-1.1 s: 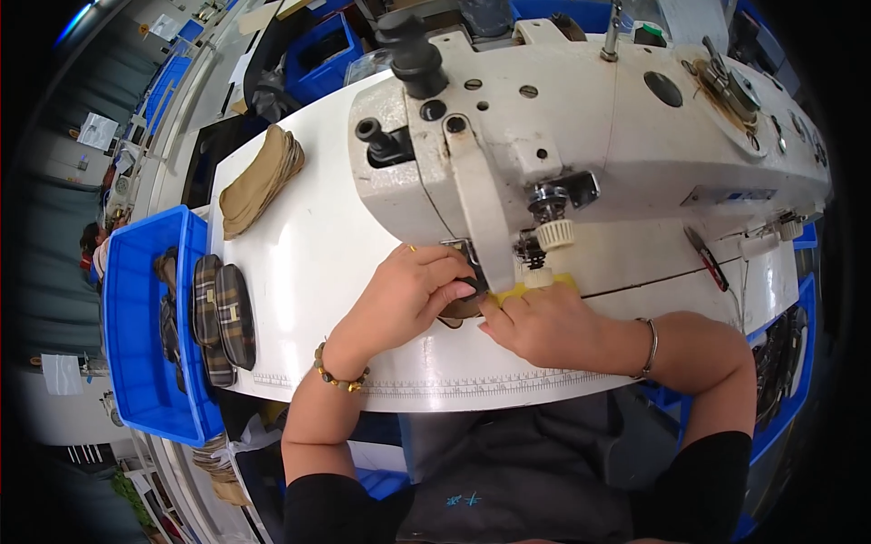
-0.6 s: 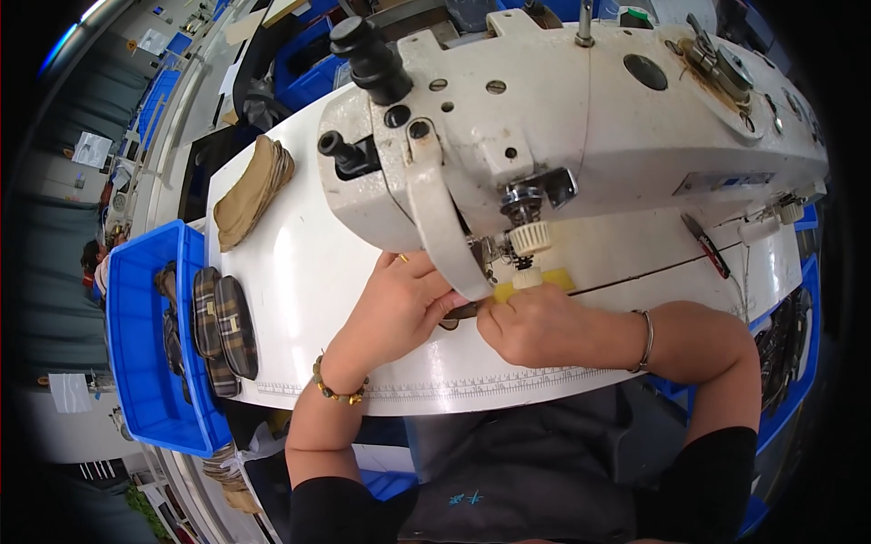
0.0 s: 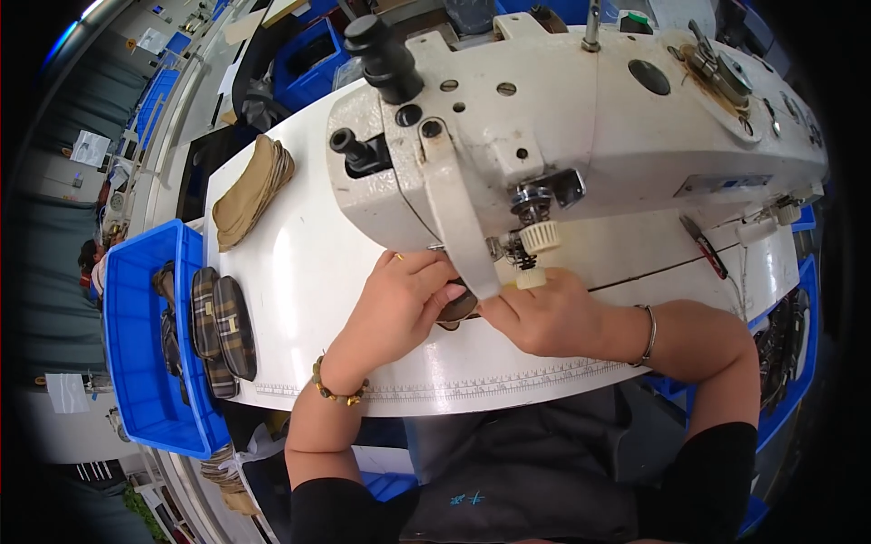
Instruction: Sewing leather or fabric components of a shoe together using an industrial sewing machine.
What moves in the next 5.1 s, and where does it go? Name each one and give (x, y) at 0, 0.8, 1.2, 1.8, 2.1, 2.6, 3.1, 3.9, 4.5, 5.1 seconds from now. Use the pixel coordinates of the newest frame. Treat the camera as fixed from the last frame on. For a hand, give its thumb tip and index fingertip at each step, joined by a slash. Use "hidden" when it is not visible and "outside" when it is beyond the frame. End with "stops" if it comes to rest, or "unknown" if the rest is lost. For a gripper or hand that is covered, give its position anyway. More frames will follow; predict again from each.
brown plaid shoe piece: (459, 307) (438, 254) hidden hidden hidden hidden (444, 278) (451, 252) (457, 274) (455, 262)
left hand: (456, 291)/(461, 280) (429, 293)/(430, 276) (509, 246)/(514, 231) (376, 272)/(380, 259) (372, 287)/(375, 273) (393, 321)/(392, 293) (443, 318)/(443, 292) (459, 300)/(478, 271) (466, 306)/(473, 282) (472, 317)/(484, 289)
right hand: (505, 311)/(501, 298) (440, 319)/(458, 308) (394, 272)/(409, 261) (388, 278)/(403, 272) (358, 258)/(371, 257) (429, 296)/(440, 284) (481, 298)/(484, 293) (498, 291)/(499, 285) (510, 314)/(498, 298) (514, 341)/(499, 326)

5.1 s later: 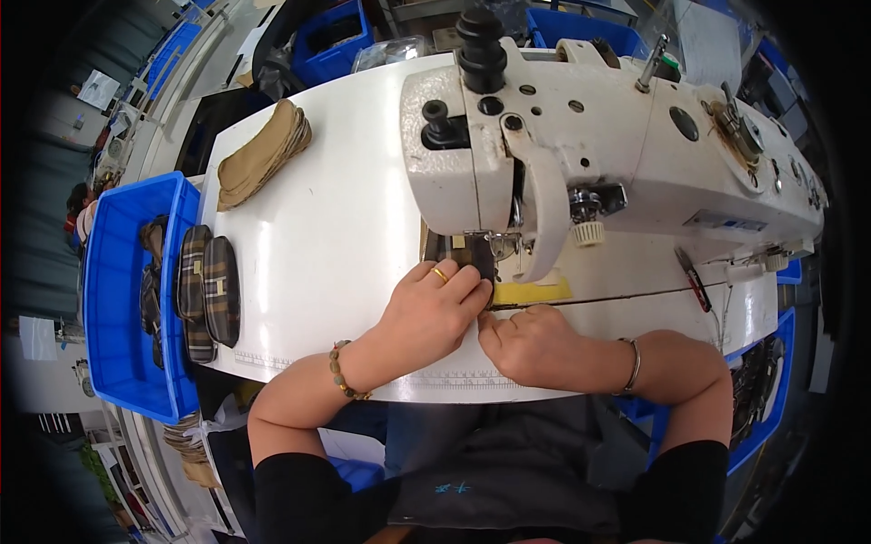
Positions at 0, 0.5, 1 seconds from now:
brown plaid shoe piece: (460, 256) (452, 238) (448, 230)
left hand: (469, 311)/(485, 286) (474, 278)/(486, 254) (462, 269)/(470, 253)
right hand: (505, 340)/(493, 324) (500, 301)/(499, 290) (507, 279)/(506, 265)

